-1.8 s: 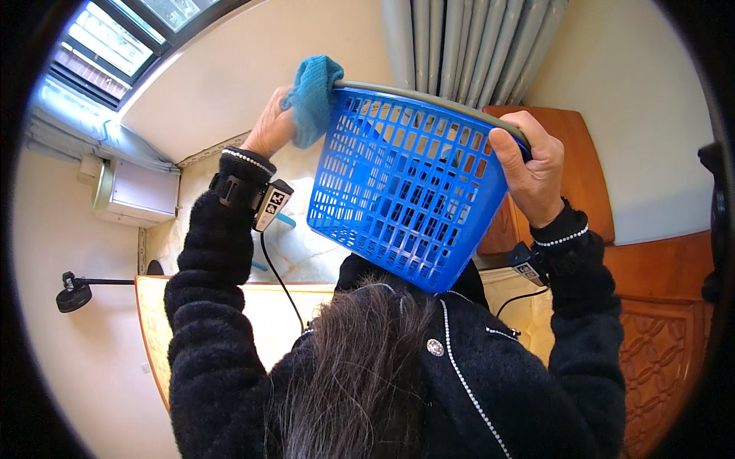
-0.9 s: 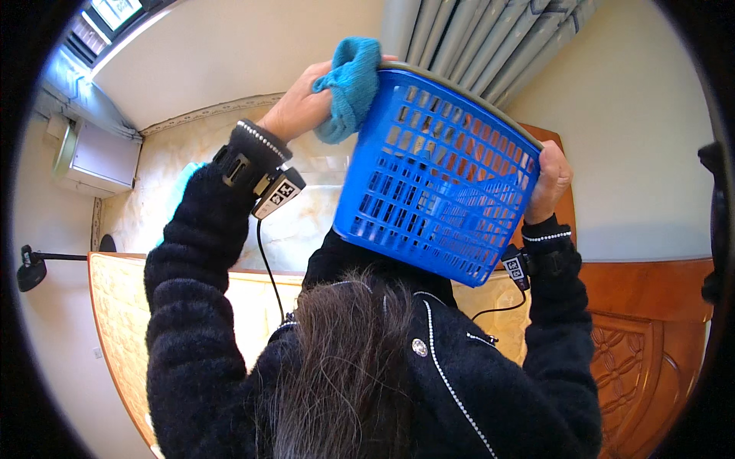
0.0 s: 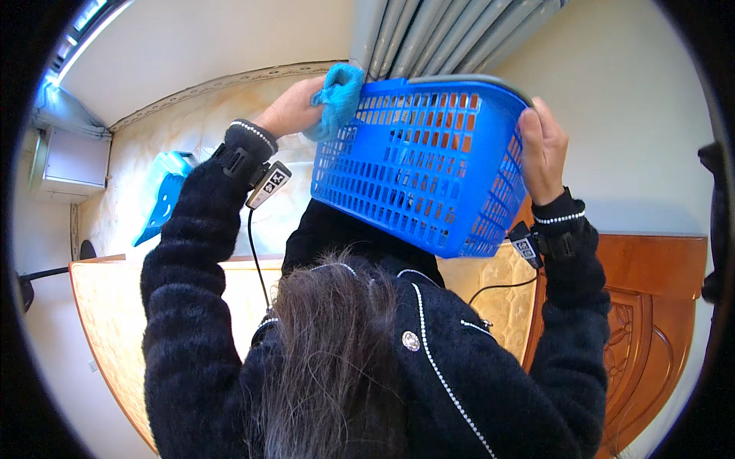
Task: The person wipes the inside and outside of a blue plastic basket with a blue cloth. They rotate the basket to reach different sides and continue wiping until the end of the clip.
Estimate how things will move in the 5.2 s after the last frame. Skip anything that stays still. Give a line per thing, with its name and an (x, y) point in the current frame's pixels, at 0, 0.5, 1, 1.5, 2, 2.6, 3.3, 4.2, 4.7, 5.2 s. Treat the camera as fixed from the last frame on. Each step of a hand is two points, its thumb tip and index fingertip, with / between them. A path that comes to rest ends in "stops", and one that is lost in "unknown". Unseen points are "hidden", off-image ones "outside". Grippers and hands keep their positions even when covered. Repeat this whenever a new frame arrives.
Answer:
blue plastic basket: (423, 166) (424, 159) (432, 167) (436, 154) (435, 153) (433, 154) (440, 161) (443, 159) (427, 157) (377, 97)
blue cloth: (338, 100) (362, 119) (459, 122) (302, 156) (350, 268) (341, 266) (414, 83) (418, 118) (282, 102) (380, 37)
left hand: (334, 102)/(345, 83) (345, 125)/(369, 100) (425, 143)/(464, 117) (291, 143)/(338, 61) (372, 306)/(324, 292) (332, 328)/(324, 433) (409, 72)/(431, 13) (394, 142)/(420, 104) (275, 113)/(275, 87) (376, 47)/(381, 27)
right hand: (523, 112)/(514, 123) (534, 100)/(518, 122) (531, 100)/(516, 120) (530, 102)/(516, 118) (531, 105)/(523, 119) (539, 100)/(523, 119) (539, 100)/(523, 119) (542, 106)/(527, 127) (534, 110)/(515, 123) (394, 68)/(395, 31)

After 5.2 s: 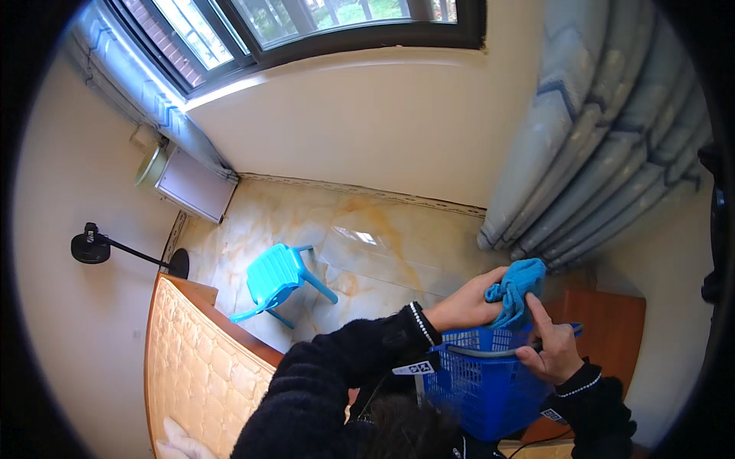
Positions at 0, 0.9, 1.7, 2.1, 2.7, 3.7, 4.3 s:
blue plastic basket: (488, 376) (566, 318) (532, 242) hidden hidden (391, 226) (410, 270)
blue cloth: (517, 289) (618, 251) (542, 228) (511, 220) (470, 202) (421, 206) (445, 260)
dark-framed sliding window pane: (197, 32) (197, 32) (197, 32) (197, 32) (197, 32) (202, 12) (201, 13)
left hand: (510, 305)/(522, 270) (249, 195)/(262, 183) (181, 91)/(187, 100) (163, 66)/(167, 72) (174, 56)/(185, 58) (193, 43)/(208, 40) (195, 34)/(211, 35)
right hand: (513, 352)/(531, 295) (621, 278)/(623, 278) (549, 237)/(553, 254) (507, 234)/(514, 251) (455, 218)/(466, 241) (414, 214)/(418, 235) (441, 267)/(441, 289)

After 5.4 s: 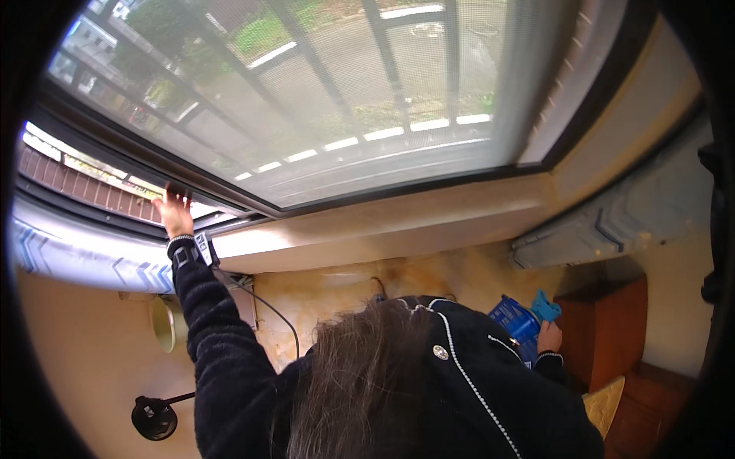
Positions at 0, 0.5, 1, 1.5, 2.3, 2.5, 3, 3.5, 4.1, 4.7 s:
blue plastic basket: (516, 326) (524, 351) (518, 388) (529, 383) (492, 390) (490, 383) (488, 370) (495, 408) (508, 418) (515, 428)
blue cloth: (546, 308) (560, 330) (567, 381) (573, 369) (497, 360) (509, 346) (524, 342) (529, 381) (484, 423) (524, 418)
dark-framed sliding window pane: (147, 170) (209, 207) stops
left hand: (153, 198)/(168, 180) (297, 273)/(303, 275) (354, 274)/(357, 273) (343, 335)/(346, 331) (457, 364)/(457, 345) (450, 371)/(448, 355) (474, 362)/(473, 350) (519, 399)/(529, 380) (485, 429)/(483, 420) (519, 423)/(527, 415)
right hand: (546, 319)/(545, 327) (560, 341)/(555, 347) (563, 393)/(555, 397) (570, 381)/(564, 385) (502, 370)/(504, 367) (513, 355)/(511, 355) (528, 352)/(518, 353) (530, 391)/(526, 382) (547, 414)/(541, 402) (536, 427)/(543, 410)

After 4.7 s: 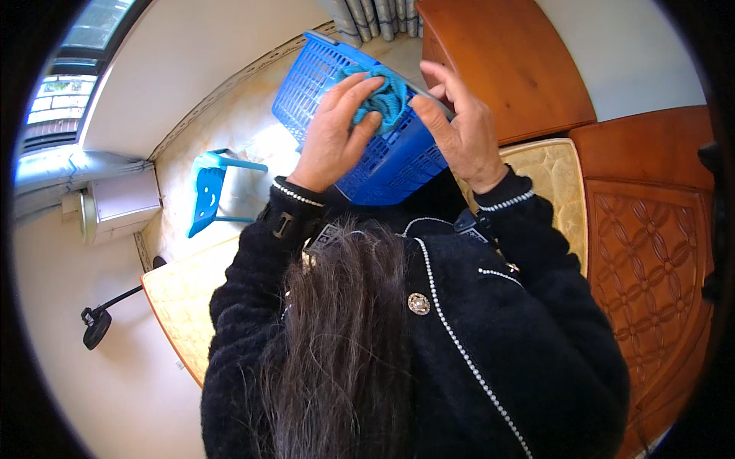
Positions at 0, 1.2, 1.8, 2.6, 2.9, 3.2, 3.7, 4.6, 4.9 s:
blue plastic basket: (362, 124) (359, 118) (340, 132) (342, 140) (342, 140) (340, 140) (337, 142) (341, 141) (344, 155)
blue cloth: (377, 96) (304, 74) (271, 85) (367, 84) (287, 65) (352, 85) (352, 89) (271, 91) (326, 98)
left hand: (376, 119)/(378, 83) (303, 76)/(304, 56) (261, 98)/(267, 76) (350, 111)/(388, 85) (271, 83)/(290, 47) (325, 100)/(360, 73) (323, 99)/(365, 72) (268, 89)/(282, 52) (326, 81)/(338, 38)
right hand: (419, 106)/(428, 77) (390, 84)/(401, 82) (384, 99)/(394, 86) (387, 99)/(396, 94) (388, 104)/(391, 86) (387, 104)/(392, 88) (385, 106)/(388, 87) (421, 95)/(413, 72) (356, 99)/(355, 57)

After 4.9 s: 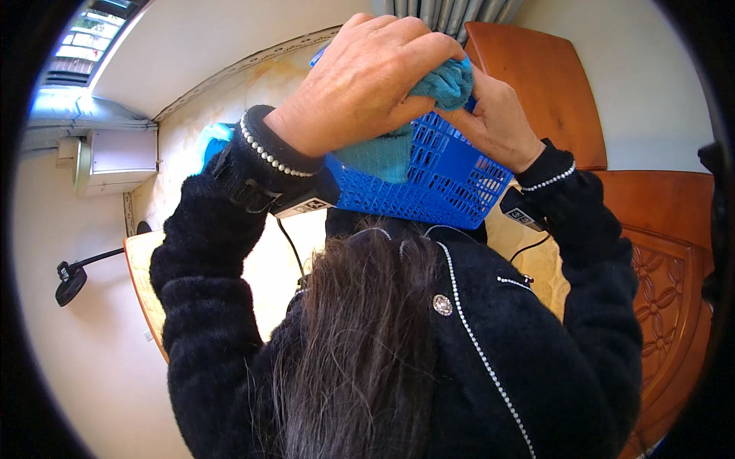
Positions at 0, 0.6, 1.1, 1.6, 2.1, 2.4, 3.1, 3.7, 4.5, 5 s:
blue plastic basket: (416, 161) (409, 132) (399, 141) (405, 142) (410, 147) (401, 138) (422, 123) (464, 122) stops
blue cloth: (419, 103) (335, 66) (327, 72) (359, 71) (397, 69) (320, 76) (326, 63) (376, 67) (366, 120) (375, 94)
left hand: (421, 86)/(450, 53) (333, 55)/(350, 27) (330, 77)/(344, 37) (361, 75)/(377, 37) (390, 76)/(419, 40) (319, 73)/(333, 38) (335, 68)/(345, 34) (387, 33)/(398, 12) (388, 91)/(396, 69) (400, 74)/(410, 51)
right hand: (435, 110)/(440, 70) (462, 97)/(474, 104) (472, 113)/(476, 123) (474, 112)/(477, 121) (482, 111)/(482, 121) (482, 111)/(477, 115) (467, 52)/(478, 44) (538, 60)/(538, 66) (540, 60)/(538, 66) (553, 66)/(543, 70)

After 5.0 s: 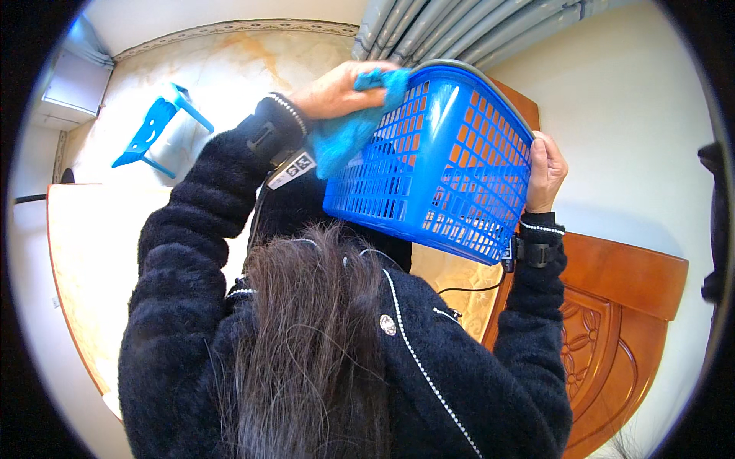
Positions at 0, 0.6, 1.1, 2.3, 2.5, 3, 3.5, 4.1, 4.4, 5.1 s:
blue plastic basket: (434, 161) (433, 170) (430, 171) (348, 144) (341, 145) (335, 137) (350, 144) (353, 148) (357, 150) (352, 150)
blue cloth: (362, 109) (364, 122) (398, 100) (390, 128) (387, 132) (386, 128) (333, 76) (307, 86) (302, 105) (263, 101)
left hand: (395, 99)/(412, 80) (397, 108)/(415, 86) (424, 87)/(444, 63) (374, 122)/(403, 101) (371, 125)/(400, 101) (373, 118)/(392, 102) (324, 78)/(336, 59) (304, 81)/(304, 68) (306, 95)/(309, 82) (279, 76)/(276, 66)
right hand: (535, 140)/(522, 138) (540, 149)/(527, 143) (541, 146)/(529, 140) (406, 143)/(423, 137) (398, 138)/(420, 135) (390, 132)/(410, 132) (379, 137)/(399, 137) (370, 158)/(390, 153) (369, 171)/(387, 163) (370, 181)/(391, 176)

